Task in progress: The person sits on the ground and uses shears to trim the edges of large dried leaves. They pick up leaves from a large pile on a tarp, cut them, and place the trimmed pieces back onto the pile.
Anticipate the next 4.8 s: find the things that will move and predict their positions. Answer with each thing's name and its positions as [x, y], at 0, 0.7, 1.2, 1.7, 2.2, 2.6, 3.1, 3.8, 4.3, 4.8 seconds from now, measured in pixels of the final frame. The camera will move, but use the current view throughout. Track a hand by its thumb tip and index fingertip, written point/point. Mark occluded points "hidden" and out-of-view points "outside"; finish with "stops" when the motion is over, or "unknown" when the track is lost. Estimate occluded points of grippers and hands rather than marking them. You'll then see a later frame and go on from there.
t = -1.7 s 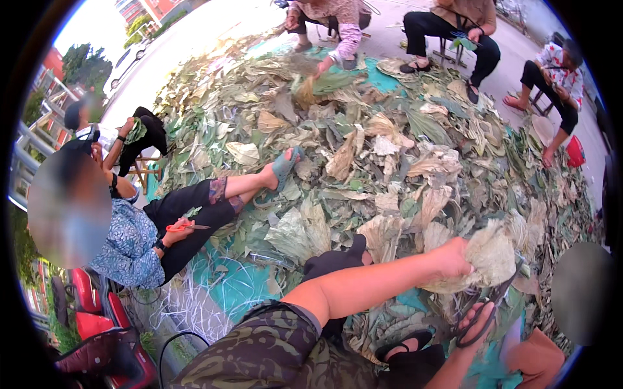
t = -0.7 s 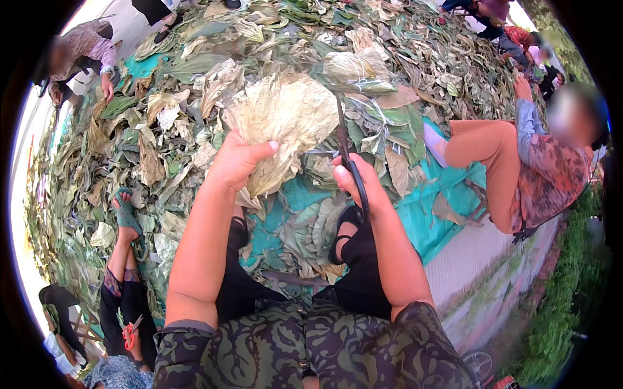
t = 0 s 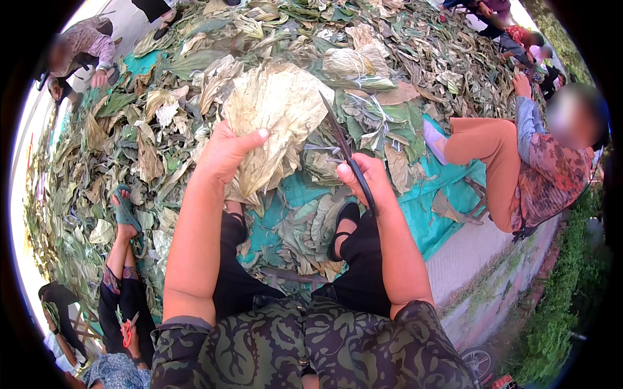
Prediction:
large dried fan-shaped leaf: [276, 119] [279, 127] [277, 130] [279, 139] [278, 148] [277, 155] [279, 162] [277, 171] [278, 181] [294, 134]
large black shears: [348, 154] [349, 155] [351, 157] [348, 160] [345, 165] [343, 170] [339, 172] [337, 174] [333, 177] [365, 146]
left hand: [268, 136]/[266, 113] [271, 142]/[272, 120] [268, 138]/[270, 118] [269, 144]/[274, 126] [271, 150]/[274, 140] [271, 147]/[276, 137] [275, 155]/[278, 149] [274, 157]/[278, 156] [276, 165]/[281, 161] [265, 118]/[281, 112]
right hand: [336, 169]/[347, 176] [340, 173]/[351, 176] [341, 176]/[353, 178] [338, 182]/[353, 179] [336, 189]/[350, 178] [333, 194]/[351, 179] [330, 196]/[348, 181] [328, 200]/[348, 184] [327, 200]/[348, 185] [346, 159]/[343, 152]

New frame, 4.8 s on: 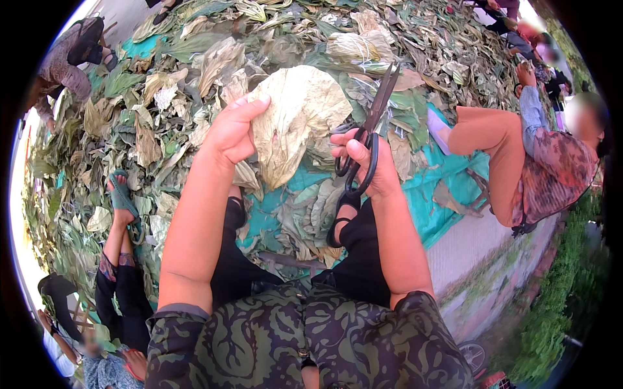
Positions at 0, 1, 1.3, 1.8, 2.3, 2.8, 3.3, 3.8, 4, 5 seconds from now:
large dried fan-shaped leaf: [296, 115] [327, 121] [325, 121] [317, 112] [316, 114] [318, 115] [314, 113] [274, 92] [283, 95] [286, 102]
large black shears: [370, 128] [386, 123] [385, 121] [383, 122] [367, 124] [377, 123] [391, 122] [355, 137] stops
left hand: [266, 97]/[283, 92] [322, 139]/[321, 117] [322, 140]/[323, 118] [315, 128]/[312, 104] [316, 130]/[314, 107] [318, 136]/[317, 109] [308, 124]/[306, 105] [268, 95]/[264, 77] [276, 101]/[273, 83] [282, 108]/[281, 90]
right hand: [350, 141]/[347, 134] [354, 130]/[361, 119] [352, 131]/[360, 117] [354, 130]/[362, 126] [337, 138]/[350, 132] [345, 131]/[361, 127] [364, 128]/[372, 125] [338, 152]/[348, 142] [335, 153]/[345, 143] [342, 152]/[352, 156]

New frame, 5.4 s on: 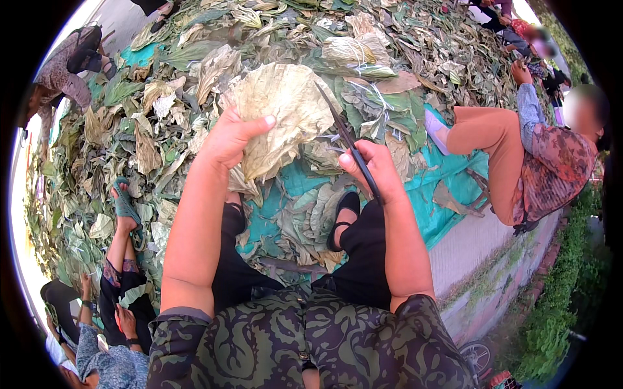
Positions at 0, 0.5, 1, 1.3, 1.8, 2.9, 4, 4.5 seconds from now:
large dried fan-shaped leaf: [280, 113] [282, 118] [284, 128] [281, 127] [281, 135] [282, 148] [284, 154] [281, 163]
large black shears: [350, 144] [350, 146] [349, 150] [349, 148] [348, 152] [346, 158] stops
left hand: [274, 121]/[275, 101] [276, 128]/[279, 110] [280, 134]/[284, 118] [277, 128]/[281, 116] [278, 131]/[282, 126] [279, 129]/[284, 131] [284, 136]/[288, 137] [285, 145]/[284, 149]
right hand: [338, 160]/[351, 163] [339, 164]/[351, 163] [337, 167]/[353, 165] [338, 168]/[355, 166] [336, 172]/[353, 165] [334, 174]/[356, 159] [332, 177]/[352, 162] [330, 178]/[355, 164]

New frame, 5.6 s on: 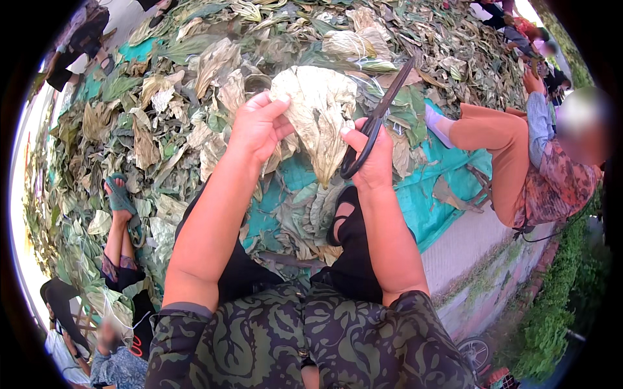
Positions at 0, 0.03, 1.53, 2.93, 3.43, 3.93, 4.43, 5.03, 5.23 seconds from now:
large dried fan-shaped leaf: [317, 112] [317, 112] [299, 110] [318, 104] [334, 118] [334, 108] stops
left hand: [286, 98]/[288, 94] [286, 99]/[288, 95] [316, 127]/[311, 118] [320, 135]/[319, 131] [324, 139]/[323, 130] [315, 122]/[318, 128] [313, 121]/[316, 128] [312, 122]/[315, 129] [308, 119]/[312, 124]
right hand: [345, 130]/[359, 124] [346, 130]/[360, 124] [339, 132]/[354, 127] [343, 126]/[356, 125] [351, 128]/[363, 129] [357, 132]/[366, 128] stops

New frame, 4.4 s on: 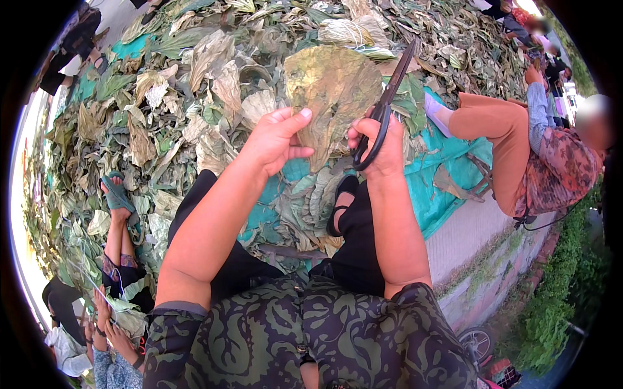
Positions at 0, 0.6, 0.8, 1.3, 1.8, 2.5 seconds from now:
large dried fan-shaped leaf: [330, 94] [329, 95] [327, 94] [324, 95] [308, 87] [336, 98]
large black shears: [383, 107] [378, 110] [381, 108] [384, 108] [397, 108] [390, 110]
left hand: [308, 109]/[313, 116] [307, 110]/[312, 117] [304, 107]/[308, 112] [301, 107]/[304, 111] [293, 104]/[296, 108] [308, 110]/[308, 118]
right hand: [359, 121]/[367, 115] [357, 119]/[364, 117] [358, 118]/[365, 115] [360, 119]/[367, 112] [370, 113]/[379, 111] [363, 117]/[373, 115]

